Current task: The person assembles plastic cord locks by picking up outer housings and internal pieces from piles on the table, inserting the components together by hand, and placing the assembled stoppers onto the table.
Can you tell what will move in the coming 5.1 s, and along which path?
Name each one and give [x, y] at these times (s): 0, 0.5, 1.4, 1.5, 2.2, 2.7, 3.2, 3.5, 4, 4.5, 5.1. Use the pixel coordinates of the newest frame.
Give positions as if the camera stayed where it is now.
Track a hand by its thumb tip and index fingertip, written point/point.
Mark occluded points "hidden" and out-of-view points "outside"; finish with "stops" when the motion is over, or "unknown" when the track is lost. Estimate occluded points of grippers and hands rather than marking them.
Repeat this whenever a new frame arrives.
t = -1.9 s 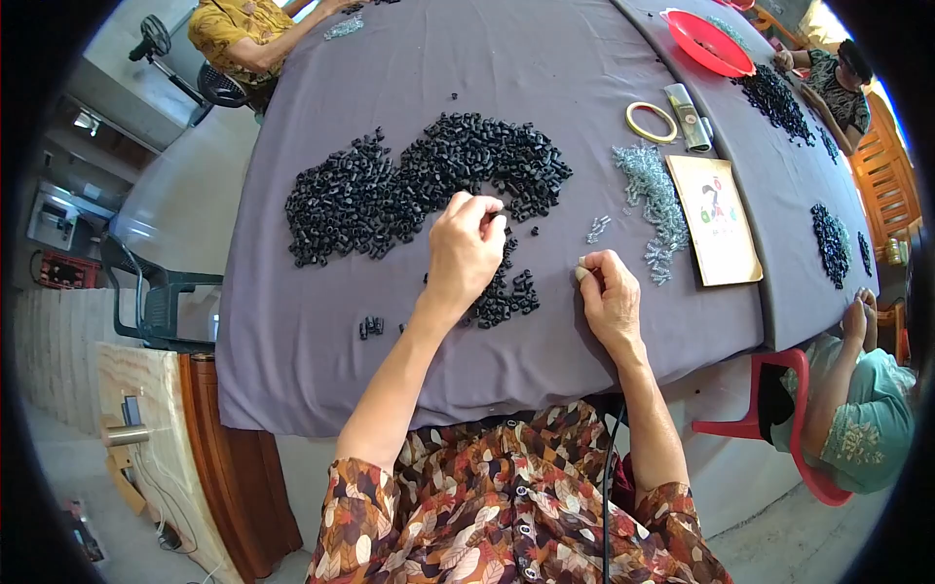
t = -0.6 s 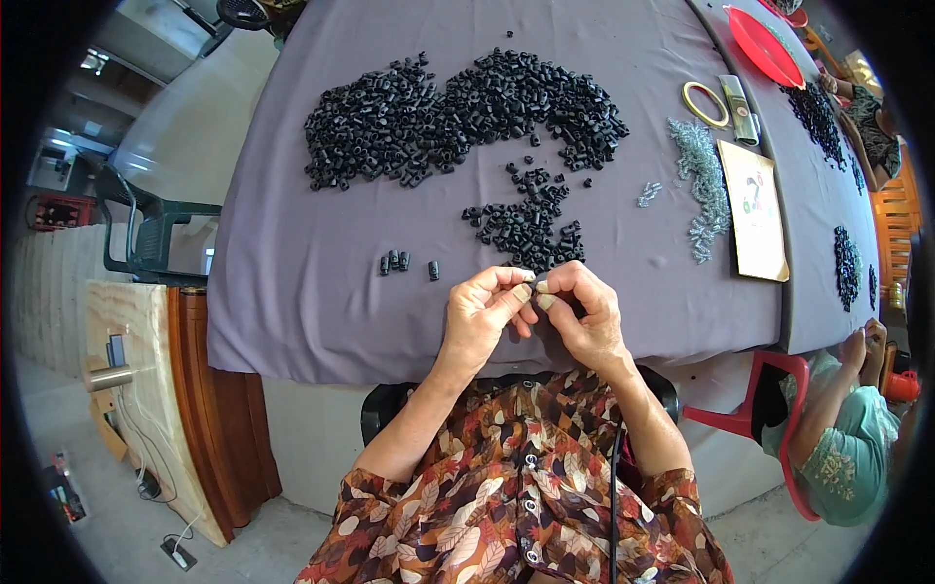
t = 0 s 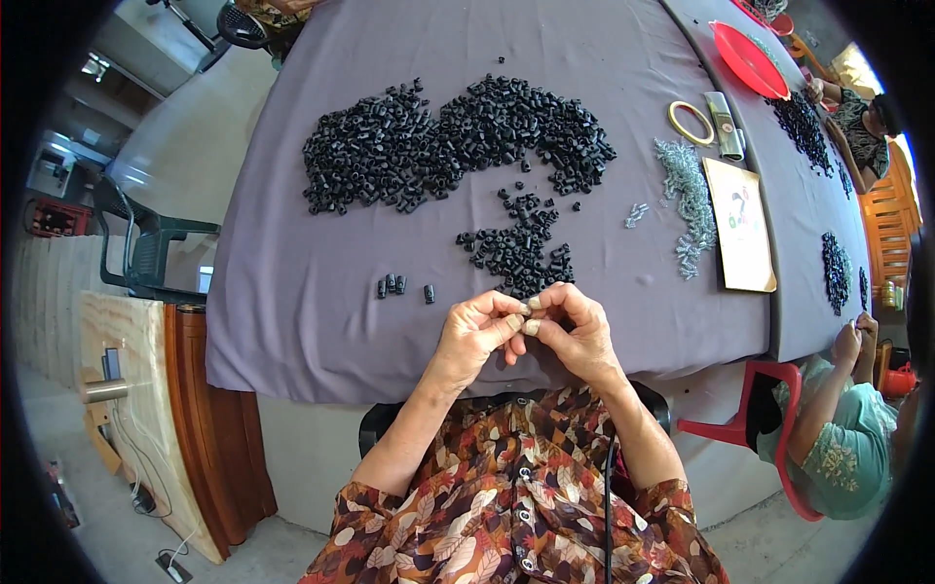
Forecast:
left hand: [518, 314]/[524, 310] [505, 309]/[514, 303] [512, 306]/[516, 301] [514, 308]/[518, 304] [516, 308]/[519, 306] [516, 309]/[519, 309] [518, 318]/[520, 318] [520, 322]/[520, 322] [523, 329]/[518, 329] [524, 322]/[519, 324] [511, 312]/[507, 302]
right hand: [530, 321]/[539, 307] [580, 213]/[586, 207] [544, 304]/[540, 304] [538, 308]/[535, 308] [538, 307]/[536, 311] [537, 309]/[539, 315] [534, 317]/[540, 321] [531, 322]/[544, 327] [535, 325]/[545, 328] [531, 325]/[544, 326] [518, 331]/[519, 309]

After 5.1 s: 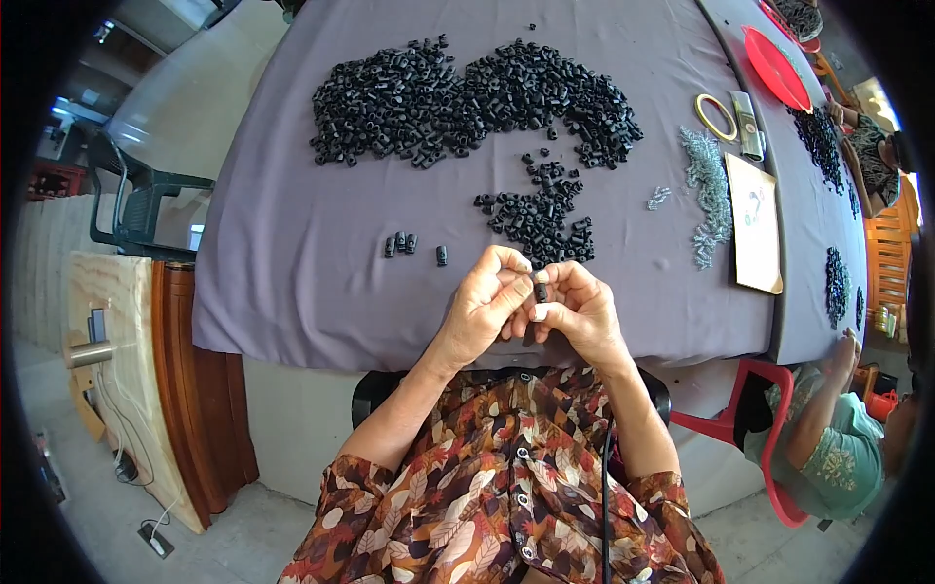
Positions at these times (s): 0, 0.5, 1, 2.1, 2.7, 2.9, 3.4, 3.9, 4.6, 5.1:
black cord lock housing: [541, 292] hidden hidden [431, 198] stops
left hand: [528, 283]/[524, 272] [535, 290]/[529, 276] [485, 279]/[472, 273] [454, 245]/[445, 235] [635, 269]/[640, 259] [629, 271]/[633, 263] [628, 271]/[628, 267] [627, 269]/[627, 259] [620, 258]/[626, 255] [561, 157]/[546, 150]
right hand: [534, 303]/[536, 280] [524, 308]/[529, 290] [646, 228]/[650, 217] [642, 225]/[644, 218] [644, 269]/[644, 262] [637, 270]/[640, 262] [641, 273]/[648, 264] [671, 224]/[676, 212] [643, 261]/[644, 257] [646, 263]/[648, 261]

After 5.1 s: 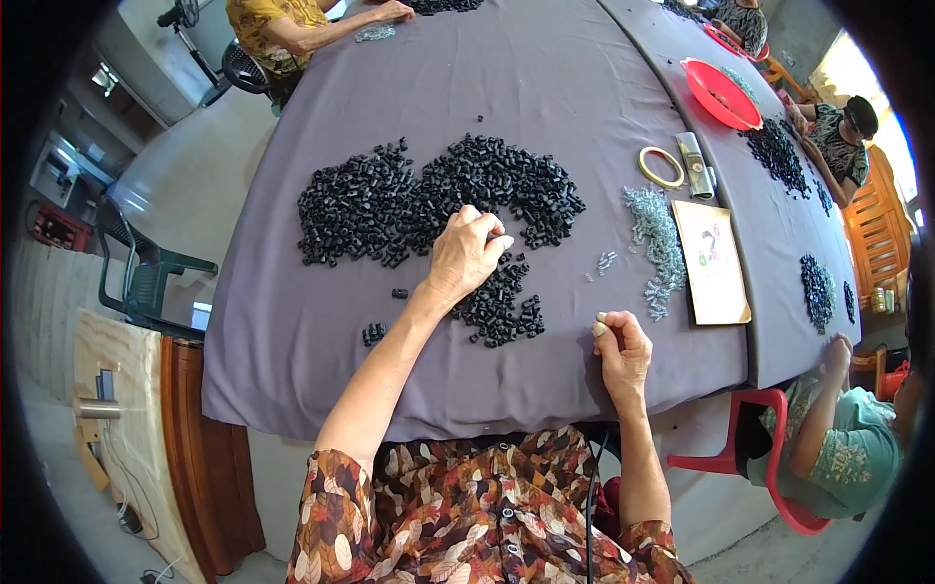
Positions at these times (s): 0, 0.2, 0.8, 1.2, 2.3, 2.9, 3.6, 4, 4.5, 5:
left hand: [510, 241]/[497, 237] [525, 256]/[511, 249] [541, 248]/[532, 234] [521, 249]/[521, 235] [520, 263]/[520, 255] [530, 233]/[529, 226] [552, 340]/[557, 331] [559, 350]/[569, 337] [556, 335]/[562, 331] [555, 332]/[561, 332]
right hand: [600, 325]/[602, 323] [597, 326]/[601, 324] [592, 326]/[597, 324] [590, 328]/[596, 324] [590, 328]/[595, 325] [591, 325]/[596, 324] [583, 333]/[582, 330] [576, 344]/[579, 346] [578, 343]/[582, 342] [573, 351]/[578, 346]

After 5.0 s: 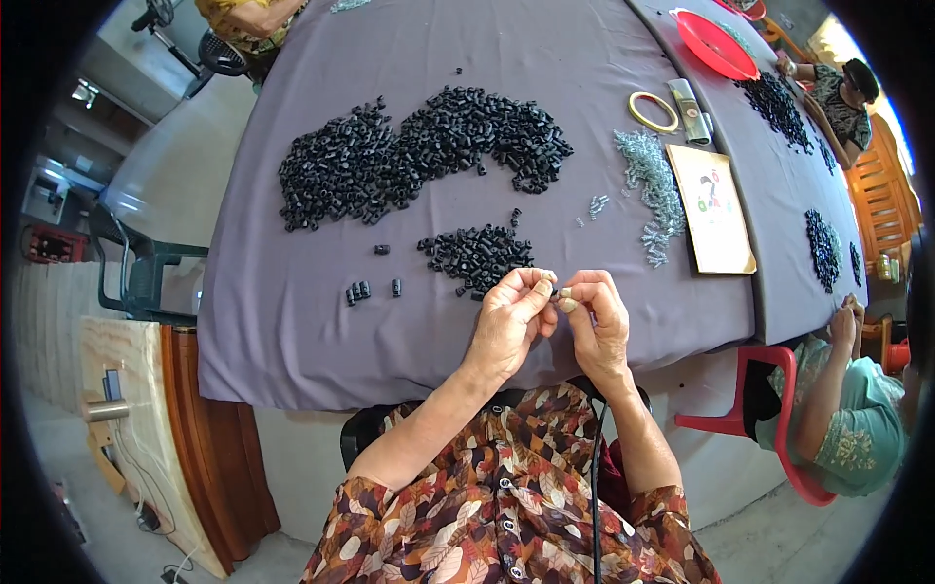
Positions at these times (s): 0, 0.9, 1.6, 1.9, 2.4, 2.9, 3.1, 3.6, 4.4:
black cord lock housing: [554, 293] [542, 305] [519, 321] [519, 321] [536, 320] [560, 297] [564, 298] [567, 304] [569, 310]
black cord lock plunger: hidden hidden hidden hidden [603, 252] [578, 299] [573, 301] hidden hidden
left hand: [545, 280]/[552, 281] [534, 299]/[539, 298] [509, 314]/[515, 310] [510, 315]/[514, 311] [526, 315]/[538, 305] [551, 292]/[557, 286] [556, 294]/[560, 288] [561, 295]/[561, 296] [562, 306]/[562, 307]
right hand: [566, 300]/[571, 295] [547, 312]/[559, 307] [533, 215]/[521, 207] [539, 215]/[539, 207] [605, 257]/[604, 248] [585, 299]/[584, 295] [580, 302]/[580, 299] [580, 307]/[580, 301] [576, 313]/[579, 317]

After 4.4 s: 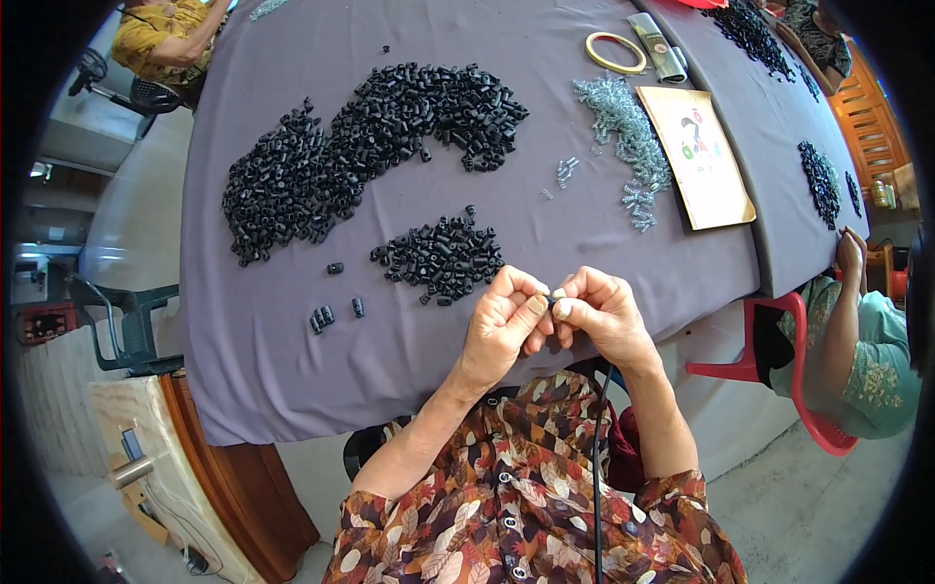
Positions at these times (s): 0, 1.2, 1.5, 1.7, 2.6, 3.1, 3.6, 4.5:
bunch of black cord locks: [321, 318] [321, 318] [321, 318] [321, 318] hidden hidden hidden [249, 446]
left hand: [541, 295]/[541, 296] [551, 287]/[549, 282] [550, 289]/[549, 286] [531, 307]/[528, 311] [378, 308]/[327, 288] [345, 296]/[333, 287] [330, 311]/[316, 324] [217, 431]/[234, 435]
right hand: [558, 301]/[562, 304] [563, 304]/[554, 287] [561, 300]/[557, 288] [545, 315]/[533, 297] [588, 272]/[582, 265] [579, 275]/[576, 269] [574, 280]/[572, 269] [586, 267]/[583, 259]

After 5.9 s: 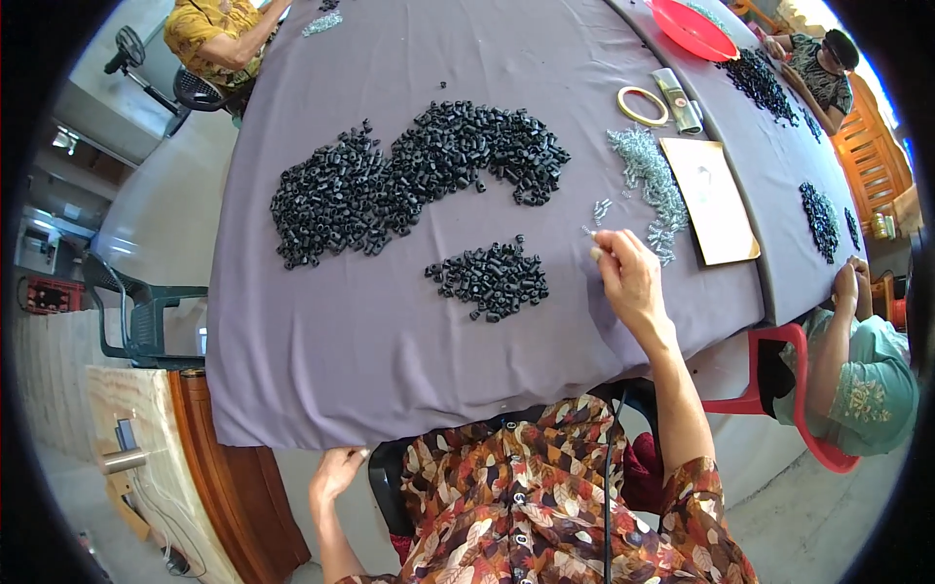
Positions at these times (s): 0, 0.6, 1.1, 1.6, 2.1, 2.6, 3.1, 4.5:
left hand: [364, 453]/[358, 452] [479, 285]/[483, 278] [517, 212]/[543, 190] [453, 246]/[468, 234] [469, 312]/[471, 299] [471, 315]/[472, 304] [452, 300]/[451, 291] [497, 276]/[502, 267]
right hand: [599, 253]/[600, 242] [598, 257]/[603, 252] [595, 265]/[600, 264] [593, 266]/[599, 264] [595, 265]/[601, 261] [625, 246]/[627, 249] [592, 259]/[596, 262] [574, 287]/[582, 286]

